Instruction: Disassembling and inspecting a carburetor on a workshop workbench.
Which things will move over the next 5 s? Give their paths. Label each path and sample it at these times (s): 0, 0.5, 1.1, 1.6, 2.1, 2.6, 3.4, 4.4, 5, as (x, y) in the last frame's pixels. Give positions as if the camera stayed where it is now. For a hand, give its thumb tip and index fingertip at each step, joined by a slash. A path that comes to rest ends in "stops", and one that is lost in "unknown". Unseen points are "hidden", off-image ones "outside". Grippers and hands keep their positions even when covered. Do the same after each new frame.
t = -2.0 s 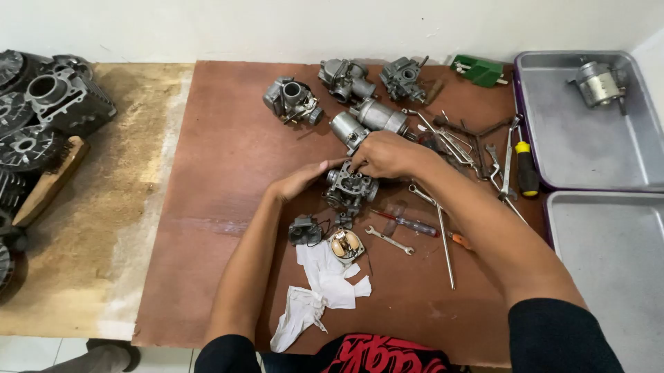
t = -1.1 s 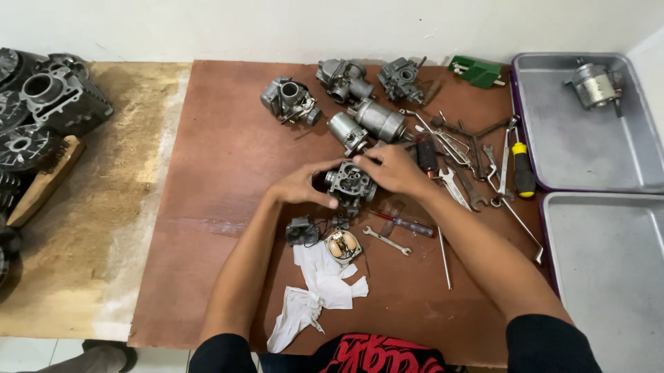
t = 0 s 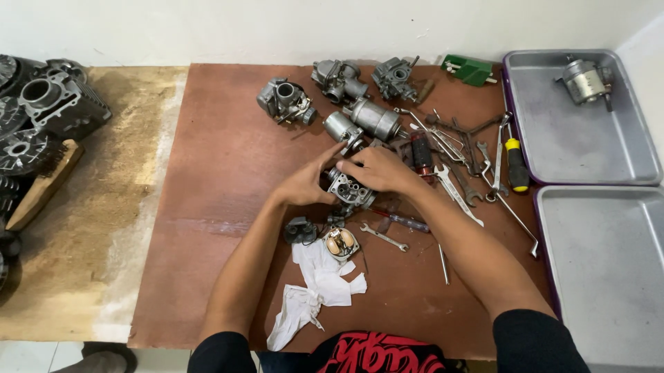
grey carburetor body with open float chamber: (351, 191) (352, 180) (335, 194) (340, 206) (341, 207) (356, 196) (350, 181) (300, 151) (300, 153)
left hand: (332, 200)/(342, 142) (341, 187)/(340, 127) (346, 185)/(349, 162) (358, 198)/(364, 165) (369, 174)/(360, 150) (361, 165)/(379, 153) (364, 197)/(368, 150) (276, 133)/(301, 113) (274, 132)/(302, 115)
right hand: (338, 161)/(364, 183) (348, 149)/(353, 170) (350, 177)/(347, 183) (352, 172)/(340, 182) (352, 175)/(340, 180) (354, 173)/(342, 176) (357, 174)/(346, 172) (372, 224)/(356, 224) (377, 264)/(370, 253)

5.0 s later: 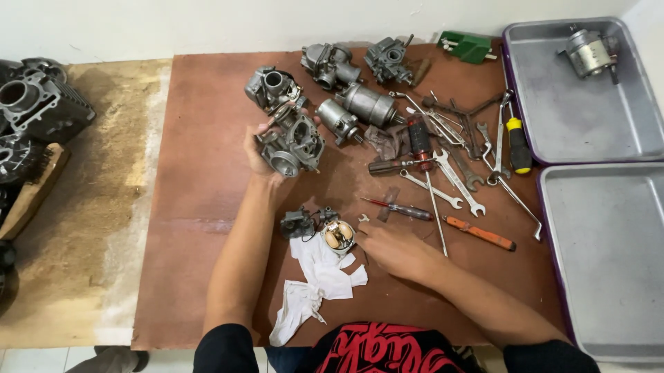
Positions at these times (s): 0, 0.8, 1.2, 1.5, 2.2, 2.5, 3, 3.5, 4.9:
grey carburetor body with open float chamber: (292, 143) (306, 153) (321, 162) (325, 162) (327, 164) (327, 165) (328, 164) (330, 161) (334, 160)
left hand: (263, 123)/(292, 104) (292, 130)/(316, 105) (315, 146)/(337, 119) (318, 151)/(334, 124) (322, 156)/(334, 132) (323, 158)/(335, 133) (323, 153)/(335, 130) (319, 150)/(339, 129) (327, 155)/(338, 129)
right hand: (377, 252)/(370, 242) (372, 250)/(369, 247) (350, 183)/(347, 173) (350, 177)/(349, 174) (352, 179)/(350, 175) (352, 183)/(349, 174) (351, 180)/(350, 174) (357, 179)/(353, 172) (359, 180)/(358, 167)

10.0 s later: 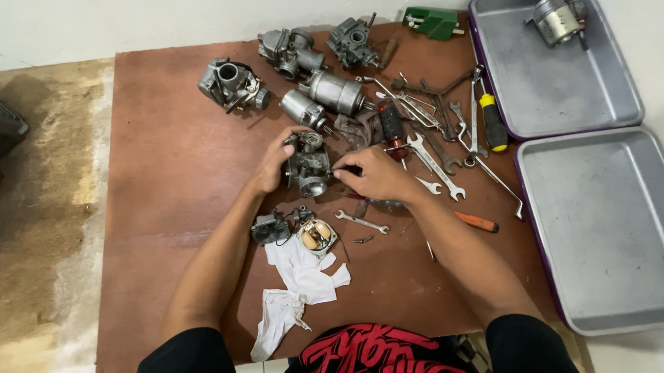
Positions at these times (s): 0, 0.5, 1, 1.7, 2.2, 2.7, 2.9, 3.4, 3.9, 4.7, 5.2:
grey carburetor body with open float chamber: (308, 165) (308, 163) (309, 163) (308, 163) (304, 164) (310, 164) (319, 168) (314, 171) (314, 181) (312, 172) (314, 170)
small metal adjustment screw: (332, 170) (332, 169) hidden hidden (370, 230) stops
left hand: (293, 149)/(313, 128) (297, 151)/(314, 130) (295, 152)/(313, 130) (295, 152)/(314, 129) (295, 149)/(314, 130) (267, 133)/(303, 117) (266, 132)/(302, 121) (294, 143)/(319, 131) (313, 153)/(320, 143) (304, 143)/(310, 137) (305, 143)/(310, 136)
right hand: (340, 176)/(337, 174) (340, 174)/(338, 166) (360, 173)/(355, 171) (357, 223)/(355, 219) (322, 199)/(330, 160) (324, 187)/(326, 155) (335, 191)/(333, 150) (322, 186)/(315, 151) (327, 194)/(318, 163) (333, 184)/(327, 174) (323, 235)/(336, 220)

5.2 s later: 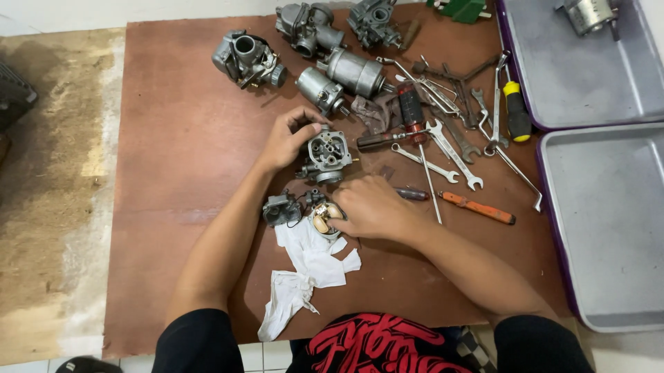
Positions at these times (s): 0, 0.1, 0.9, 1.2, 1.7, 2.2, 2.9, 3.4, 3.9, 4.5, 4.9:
tan twin carburetor float: (327, 218) (326, 218) (337, 204) (349, 177) (382, 150) (372, 156) (357, 155) (340, 144) (331, 150) stops
right hand: (333, 222)/(347, 208) (337, 219)/(347, 208) (343, 198)/(342, 187) (360, 172)/(354, 161) (379, 154)/(366, 146) (373, 152)/(362, 140) (374, 165)/(353, 137) (363, 154)/(333, 128) (357, 154)/(319, 139) (353, 152)/(316, 142) (354, 151)/(314, 144)

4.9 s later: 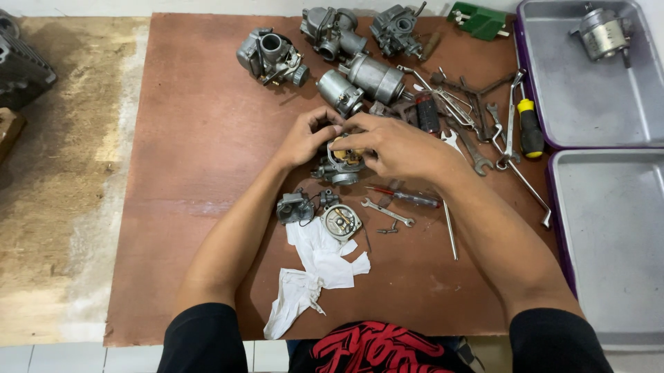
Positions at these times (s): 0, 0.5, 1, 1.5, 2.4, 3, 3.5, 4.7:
left hand: (339, 130)/(344, 124) (338, 130)/(345, 124) (339, 130)/(345, 124) (339, 138)/(346, 124) (336, 138)/(347, 123) (337, 146)/(348, 124) (342, 153)/(349, 123) (338, 141)/(349, 125)
right hand: (372, 158)/(334, 148) (370, 159)/(333, 148) (370, 158)/(331, 150) (368, 164)/(335, 152) (365, 167)/(354, 160) (361, 167)/(356, 165) (358, 165)/(357, 162) (364, 168)/(354, 163)

